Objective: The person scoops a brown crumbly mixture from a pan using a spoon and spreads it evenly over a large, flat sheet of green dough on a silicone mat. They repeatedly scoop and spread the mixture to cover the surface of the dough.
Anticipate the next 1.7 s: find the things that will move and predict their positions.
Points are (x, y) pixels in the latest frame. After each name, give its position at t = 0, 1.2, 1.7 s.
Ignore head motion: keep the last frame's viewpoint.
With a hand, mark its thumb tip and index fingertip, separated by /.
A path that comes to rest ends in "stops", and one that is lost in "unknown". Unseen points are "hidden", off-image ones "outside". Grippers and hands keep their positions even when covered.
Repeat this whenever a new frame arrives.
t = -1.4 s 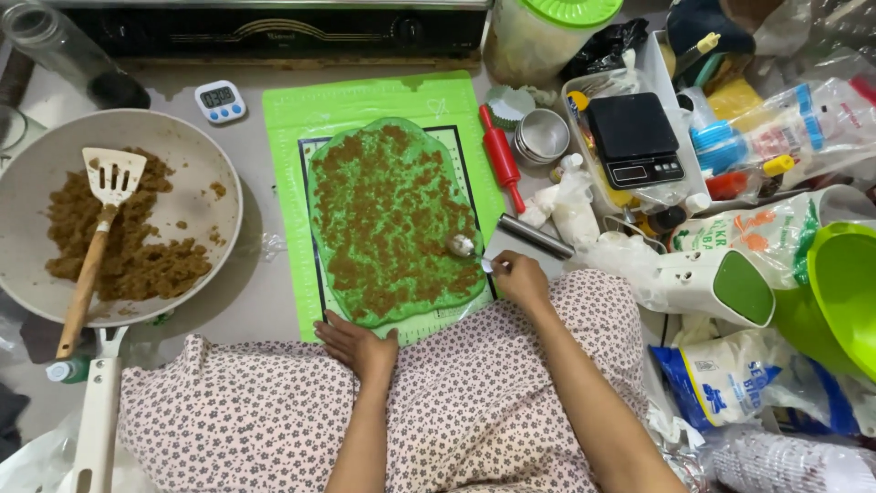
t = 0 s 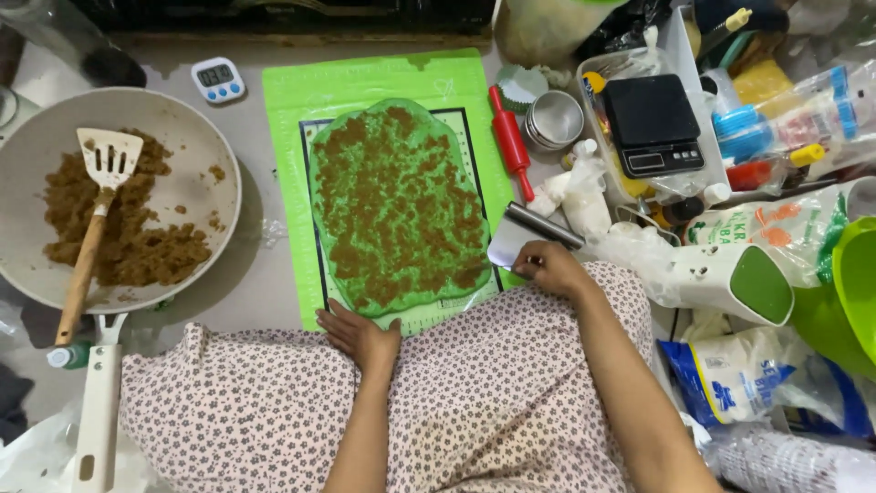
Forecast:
metal spoon: hidden (486, 243) (468, 222)
right hand: (518, 271)/(518, 270) (520, 248)/(514, 246) (495, 230)/(493, 229)

